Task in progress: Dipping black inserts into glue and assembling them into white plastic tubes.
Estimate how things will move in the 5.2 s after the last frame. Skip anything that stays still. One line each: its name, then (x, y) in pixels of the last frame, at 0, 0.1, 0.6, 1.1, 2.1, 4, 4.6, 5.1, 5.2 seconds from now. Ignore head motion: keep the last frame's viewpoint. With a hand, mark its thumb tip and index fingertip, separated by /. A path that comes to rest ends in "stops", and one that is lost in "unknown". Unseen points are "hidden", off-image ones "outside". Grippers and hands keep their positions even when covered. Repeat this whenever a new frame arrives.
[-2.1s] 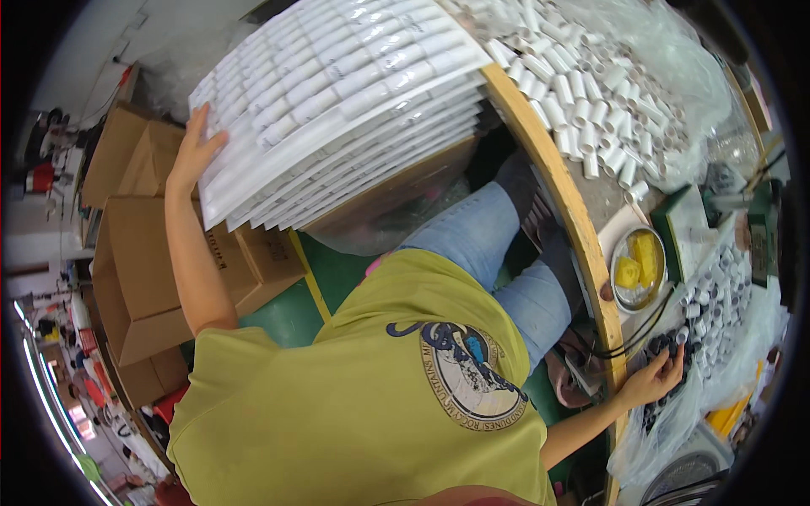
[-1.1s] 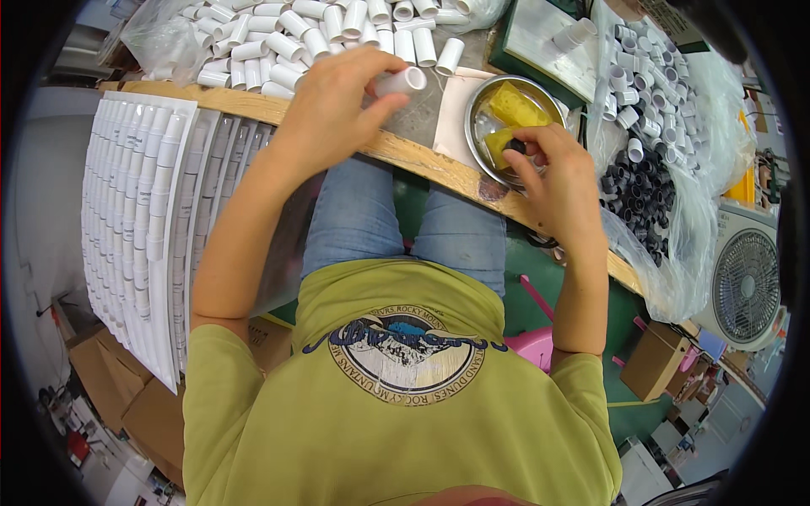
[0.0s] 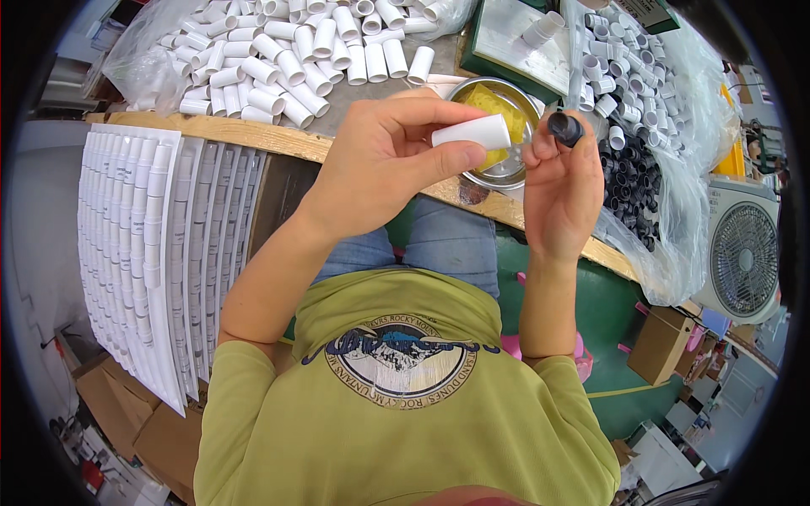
white plastic tube: (471, 135) (473, 142) (486, 190) (459, 158) (493, 208) (501, 88) (533, 15) (495, 136) (488, 132)
black plastic insert: (564, 128) (565, 132) (590, 102) (614, 179) (540, 115) (536, 93) hidden hidden hidden
short white plastic base: hidden hidden hidden hidden hidden (597, 121) (551, 23) (515, 140) (518, 145)
left hand: (469, 155)/(482, 120) (465, 153)/(483, 135) (480, 203)/(497, 170) (459, 176)/(473, 142) (480, 228)/(502, 194) (504, 94)/(505, 76) (524, 22)/(533, 1) (492, 151)/(502, 119) (492, 152)/(502, 121)
right hand: (586, 144)/(560, 112) (599, 147)/(568, 111) (628, 115)/(570, 116) (661, 218)/(619, 185) (546, 126)/(540, 103) (600, 133)/(605, 112) (537, 47)/(553, 35) (499, 153)/(514, 135) (509, 155)/(525, 135)

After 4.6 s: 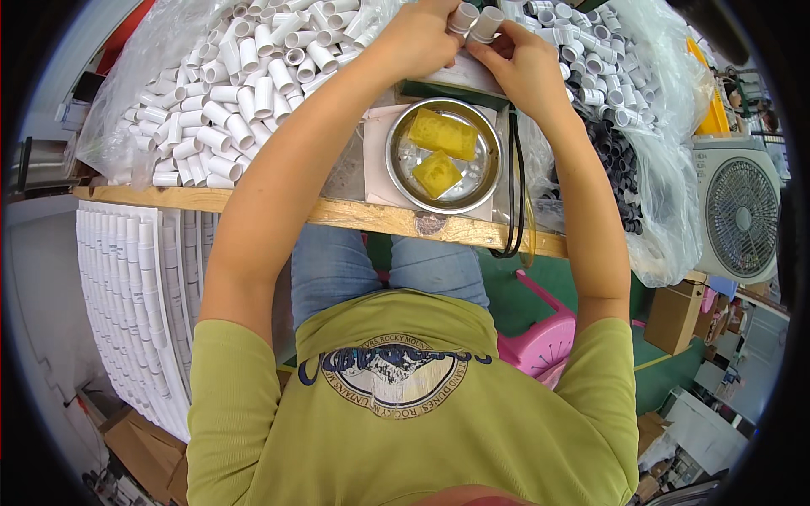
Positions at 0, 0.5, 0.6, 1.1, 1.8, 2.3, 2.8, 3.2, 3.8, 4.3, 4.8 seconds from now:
white plastic tube: (462, 22) (439, 165) (431, 162) (390, 149) (334, 134) (340, 159) (356, 169) (369, 177) (391, 190) (393, 176) (405, 169)
short white plastic base: (486, 24) (461, 163) (465, 168) (376, 95) (331, 118) (339, 141) (333, 154) (410, 210) (379, 152) (376, 138) (390, 135)
white plastic tube: (359, 100) (359, 100) (359, 100) (365, 105) (376, 116) (382, 135) (381, 140) (434, 169) (448, 168) (445, 150) (463, 146)
black plastic insert: hidden hidden hidden (574, 131) (542, 117) (496, 142) (439, 174) (472, 160) (477, 150) (468, 121) (486, 123)
left hand: (454, 32)/(461, 6) (441, 179)/(442, 146) (440, 180)/(442, 148) (371, 107)/(353, 86) (381, 125)/(389, 96) (386, 148)/(389, 121) (381, 155)/(379, 129) (417, 180)/(420, 155) (429, 170)/(444, 174) (426, 142)/(447, 144) (446, 147)/(458, 138)
right hand: (475, 54)/(492, 35) (446, 180)/(460, 158) (456, 180)/(472, 154) (568, 141)/(569, 128) (534, 130)/(536, 106) (458, 185)/(430, 155) (453, 186)/(437, 142) (487, 170)/(496, 133) (546, 110)/(552, 79) (534, 135)/(552, 108) (529, 128)/(537, 101)

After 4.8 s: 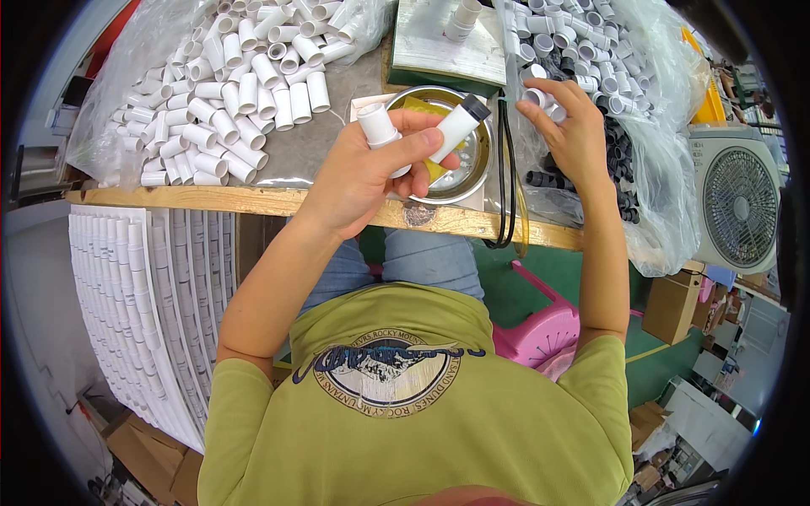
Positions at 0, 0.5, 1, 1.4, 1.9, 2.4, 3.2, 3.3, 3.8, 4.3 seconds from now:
white plastic tube: (392, 157) (430, 143) (383, 65) (365, 79) (345, 95) (325, 112) (389, 217) (387, 192) (382, 106) hidden
short white plastic base: (376, 123) (450, 145) (386, 40) (434, 165) (323, 63) (322, 87) (409, 236) (377, 158) (374, 80) outside
white plastic tube: (452, 132) (466, 112) (432, 60) (426, 135) (384, 109) (346, 89) (421, 192) (391, 131) (403, 81) hidden
short white plastic base: (534, 99) (502, 94) (448, 37) (457, 134) (400, 96) (347, 67) (443, 205) (424, 137) (409, 55) outside
white plastic tube: hidden hidden hidden hidden hidden (366, 95) (406, 109) (414, 112) (443, 124) (442, 18)
black plastic insert: hidden hidden hidden hidden (574, 126) (426, 165) (461, 186) (456, 138) hidden hidden
short white plastic base: (554, 111) (507, 122) (510, 79) (488, 161) hidden hidden hidden (507, 124) (444, 152) (466, 19)
left hand: (434, 132)/(448, 124) (455, 125)/(462, 83) (427, 87)/(432, 71) (427, 155)/(425, 122) (329, 76)/(316, 53) (368, 111)/(354, 82) (417, 195)/(431, 165) (425, 175)/(422, 129) (444, 104)/(422, 76) (427, 26)/outside
right hand: (522, 114)/(529, 87) (471, 123)/(482, 88) (462, 75)/(473, 58) (450, 137)/(458, 124) (565, 133)/(568, 124) (437, 177)/(439, 171) (454, 127)/(420, 144) (509, 93)/(463, 88) (447, 158)/(446, 116) (460, 49)/(477, 24)

